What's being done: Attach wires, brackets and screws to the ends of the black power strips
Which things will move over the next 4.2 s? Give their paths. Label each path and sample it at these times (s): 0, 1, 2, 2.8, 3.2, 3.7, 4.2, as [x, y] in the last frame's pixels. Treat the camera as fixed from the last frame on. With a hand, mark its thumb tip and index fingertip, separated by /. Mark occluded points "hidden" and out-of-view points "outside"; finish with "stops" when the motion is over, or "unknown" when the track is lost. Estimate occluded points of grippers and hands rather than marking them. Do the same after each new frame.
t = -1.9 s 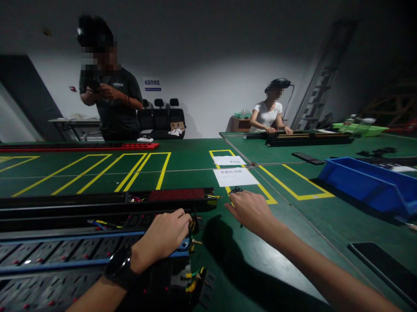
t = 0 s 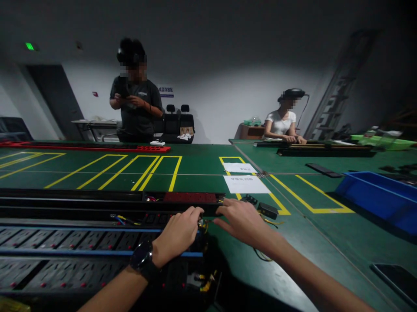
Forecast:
gray end bracket with looped yellow wire: [241, 229] [262, 262] [285, 238] [285, 234] stops
black perforated end bracket: [213, 289] [254, 264] [270, 234] stops
left hand: [193, 222]/[203, 215] [193, 220]/[199, 214] [196, 220]/[200, 215] [195, 222]/[201, 217] [195, 221]/[201, 217] [210, 237]/[211, 240] [232, 302]/[227, 302]
right hand: [217, 219]/[219, 217] [250, 271]/[243, 278] [262, 240]/[258, 242] [197, 271]/[203, 274] [191, 274]/[198, 274] [242, 253]/[245, 267] [241, 243]/[245, 258]

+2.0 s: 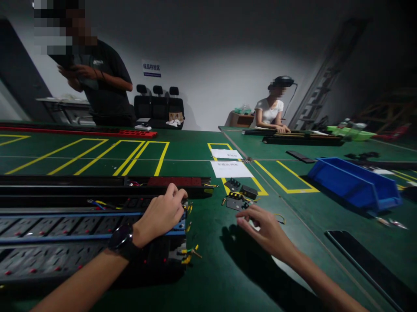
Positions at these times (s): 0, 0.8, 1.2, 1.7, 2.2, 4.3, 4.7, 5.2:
left hand: [179, 203]/[183, 198] [178, 205]/[184, 200] [178, 205]/[184, 201] [192, 217]/[193, 220] [208, 271]/[204, 272] [188, 249]/[190, 252] [193, 248]/[193, 251] [189, 247]/[192, 250]
right hand: [240, 217]/[236, 220] [179, 248]/[185, 251] [172, 251]/[180, 251] [221, 230]/[223, 241] [221, 221]/[224, 234] [219, 218]/[224, 234] [217, 228]/[222, 241] [214, 240]/[219, 251]

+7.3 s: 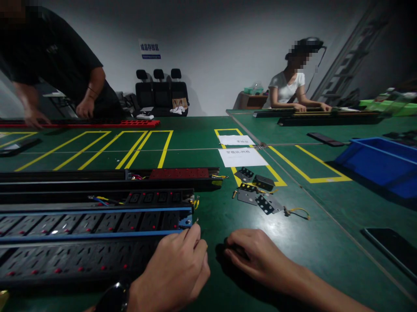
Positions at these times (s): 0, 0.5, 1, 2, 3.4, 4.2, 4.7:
left hand: [199, 253]/[201, 260] [196, 258]/[200, 258] [195, 258]/[200, 260] [195, 259]/[200, 260] [200, 262]/[204, 266] [195, 262]/[201, 268] [198, 255]/[207, 255]

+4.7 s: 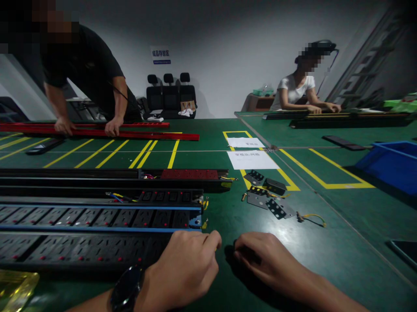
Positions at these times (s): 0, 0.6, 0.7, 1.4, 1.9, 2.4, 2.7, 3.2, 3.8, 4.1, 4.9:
left hand: [208, 253]/[217, 254] [205, 257]/[214, 259] [204, 258]/[214, 260] [209, 253]/[209, 258] [206, 256]/[208, 262] [208, 260]/[210, 261] stops

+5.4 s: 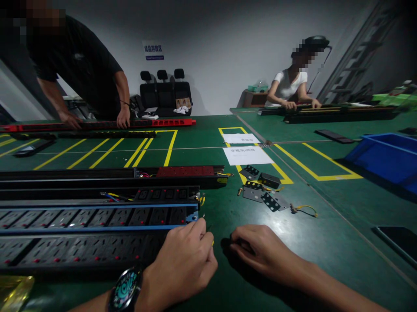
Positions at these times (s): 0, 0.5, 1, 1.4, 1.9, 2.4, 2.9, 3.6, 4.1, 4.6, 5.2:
left hand: [206, 247]/[207, 255] [204, 250]/[206, 255] [204, 249]/[207, 254] [206, 246]/[208, 253] [206, 247]/[207, 254] [204, 249]/[207, 254] [221, 257]/[214, 253] [200, 243]/[198, 246] [197, 242]/[195, 246] [196, 243]/[190, 251] [198, 245]/[194, 250]
right hand: [233, 245]/[236, 251] [232, 246]/[236, 252] [233, 246]/[236, 252] [232, 246]/[237, 252] [233, 247]/[237, 252] [232, 247]/[237, 252] [228, 245]/[230, 248] [225, 260]/[218, 254] [232, 262]/[209, 247] stops

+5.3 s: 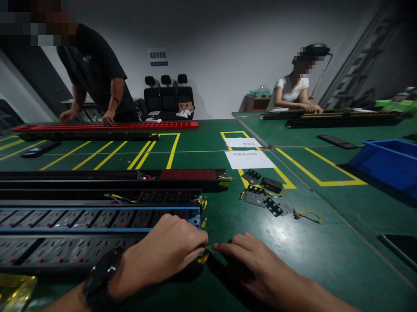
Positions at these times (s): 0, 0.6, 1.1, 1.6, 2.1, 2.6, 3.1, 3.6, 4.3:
left hand: [201, 248]/[197, 253] [200, 249]/[198, 252] [204, 250]/[201, 254] [211, 256]/[211, 256] [203, 255]/[206, 259] stops
right hand: [233, 267]/[213, 252] [235, 266]/[213, 252] [237, 269]/[217, 258] [236, 268]/[217, 258] [238, 266]/[218, 259] [235, 263]/[214, 254] [234, 260]/[215, 254] [235, 261]/[216, 253] [236, 264]/[218, 258]

